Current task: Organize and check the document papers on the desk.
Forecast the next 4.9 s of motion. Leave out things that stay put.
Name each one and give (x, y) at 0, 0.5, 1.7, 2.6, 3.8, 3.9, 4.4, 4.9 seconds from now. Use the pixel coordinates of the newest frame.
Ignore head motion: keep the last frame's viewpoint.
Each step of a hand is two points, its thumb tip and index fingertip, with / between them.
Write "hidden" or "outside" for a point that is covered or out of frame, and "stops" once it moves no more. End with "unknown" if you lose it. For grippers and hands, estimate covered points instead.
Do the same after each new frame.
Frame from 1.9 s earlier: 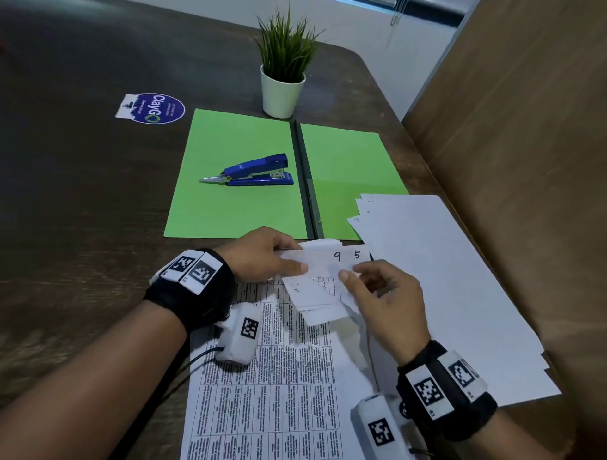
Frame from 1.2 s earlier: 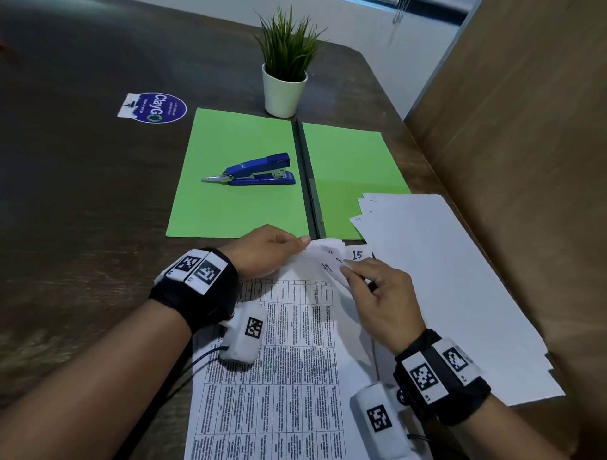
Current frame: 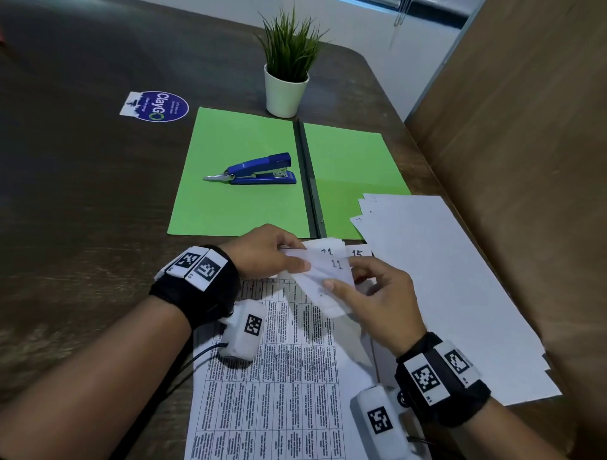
left hand: (308, 263)/(309, 260) (317, 256)/(309, 265) (319, 257)/(309, 266) (314, 253)/(313, 259) (314, 250)/(310, 272) (318, 245)/(310, 271) (311, 264)/(315, 252) (308, 271)/(318, 241)
right hand: (329, 281)/(339, 265) (345, 263)/(341, 286) (341, 264)/(343, 274) (342, 267)/(338, 271) (339, 263)/(351, 292) (340, 268)/(345, 287) (334, 273)/(343, 260) (331, 261)/(339, 276)

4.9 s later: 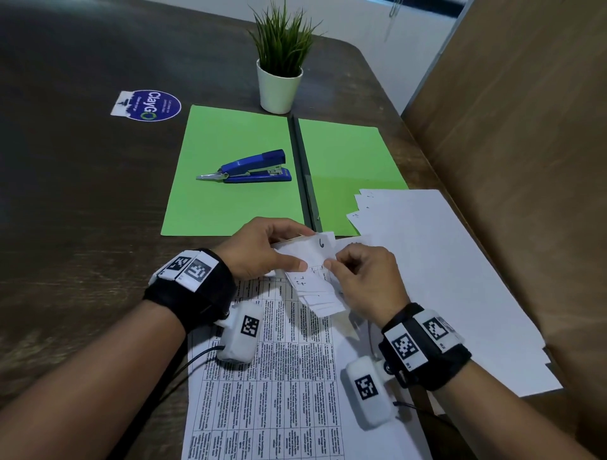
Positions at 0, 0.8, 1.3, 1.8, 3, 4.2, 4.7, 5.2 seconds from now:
printed sheet numbered 6: (318, 252) hidden hidden (324, 257) (472, 248) (446, 278) stops
left hand: (304, 269)/(313, 239) (305, 265)/(311, 256) (308, 270)/(314, 255) (298, 264)/(300, 263) (300, 266)/(304, 247) (298, 262)/(295, 262) (300, 271)/(300, 255) (312, 258)/(301, 259)
right hand: (328, 259)/(336, 273) (327, 272)/(324, 274) (329, 270)/(325, 277) (341, 263)/(336, 271) (526, 164)/(521, 194) (316, 257)/(315, 264) (314, 268)/(325, 279) (302, 253)/(325, 284)

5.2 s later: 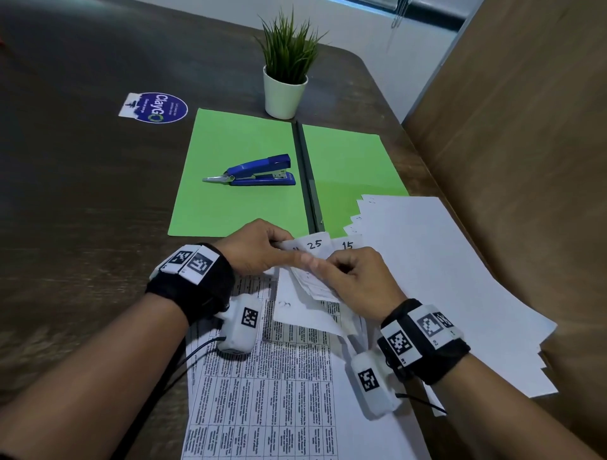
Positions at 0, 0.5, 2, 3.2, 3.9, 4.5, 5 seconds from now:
printed sheet numbered 7: hidden hidden (313, 254) hidden (338, 254) (406, 299) (495, 196)
left hand: (318, 260)/(305, 262) (299, 262)/(294, 242) (307, 255)/(305, 259) (301, 256)/(304, 254) (297, 260)/(298, 261) (297, 258)/(293, 259) (295, 259)/(304, 248)
right hand: (308, 255)/(328, 286) (324, 262)/(329, 274) (323, 243)/(328, 266) (314, 265)/(315, 268) (361, 250)/(374, 272) (442, 248)/(454, 273) (509, 138)/(515, 164)

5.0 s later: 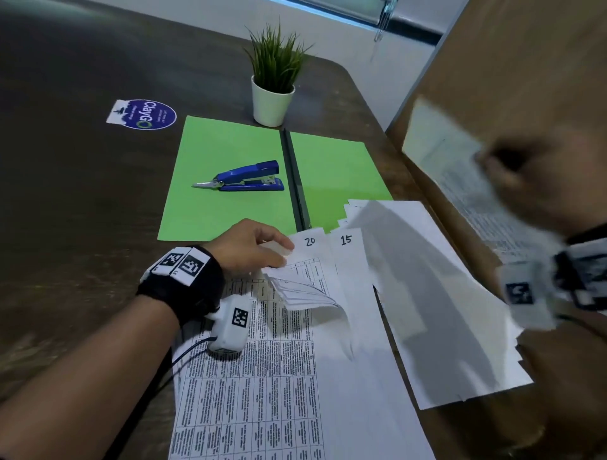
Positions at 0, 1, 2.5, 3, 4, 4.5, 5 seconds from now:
printed sheet numbered 7: (469, 199) (430, 283) stops
left hand: (284, 261)/(292, 250) (287, 260)/(291, 250) (289, 264)/(284, 244) (291, 256)/(286, 255) (294, 253)/(293, 255) (290, 260)/(289, 258) (292, 240)/(294, 255)
right hand: (480, 145)/(486, 169) (326, 273)/(333, 263) (355, 242)/(359, 244) (349, 256)/(353, 258) (303, 301)/(314, 257) (302, 296)/(304, 279) (319, 272)/(323, 287)

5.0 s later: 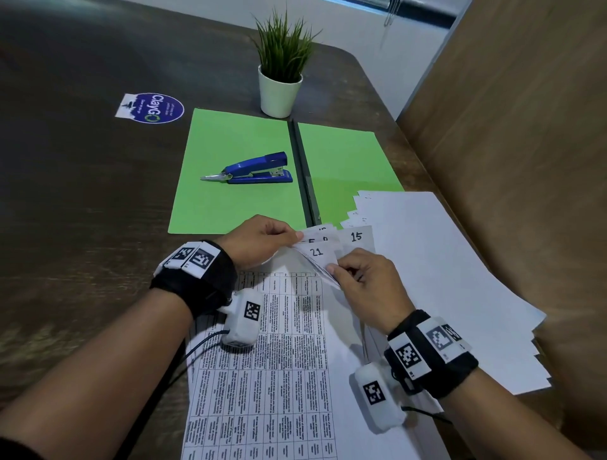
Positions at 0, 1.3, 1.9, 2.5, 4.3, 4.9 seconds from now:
stack of numbered printed papers: (293, 350) (291, 350) (292, 350) (293, 351) (305, 353) (302, 343)
printed sheet numbered 8: (285, 356) (282, 357) (282, 355) (285, 354) (555, 190) (487, 289)
left hand: (302, 233)/(303, 248) (303, 246)/(303, 249) (297, 228)/(292, 239) (301, 221)/(288, 251) (297, 249)/(307, 237) (298, 250)/(308, 240)
right hand: (329, 264)/(333, 280) (315, 272)/(330, 247) (334, 257)/(352, 279) (348, 257)/(348, 263) (545, 97)/(546, 118) (362, 231)/(370, 248)

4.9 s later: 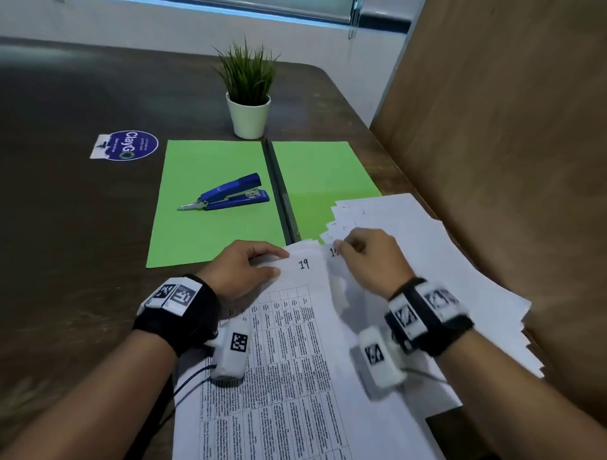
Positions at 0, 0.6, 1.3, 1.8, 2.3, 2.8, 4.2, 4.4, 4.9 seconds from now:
stack of numbered printed papers: (289, 362) (295, 371) (296, 374) (287, 380) (293, 380) stops
left hand: (277, 268)/(287, 258) (281, 273)/(291, 255) (282, 272)/(291, 255) (275, 280)/(277, 278) (276, 255)/(260, 296) (281, 283)/(288, 256) (274, 259)/(280, 284) (275, 260)/(277, 284) (275, 262)/(284, 272)
right hand: (337, 243)/(347, 258) (330, 307)/(331, 278) (325, 312)/(323, 274) (308, 314)/(306, 294) (332, 283)/(318, 297) (325, 297)/(324, 273) (323, 303)/(317, 284) (318, 307)/(312, 282) (314, 310)/(312, 280)

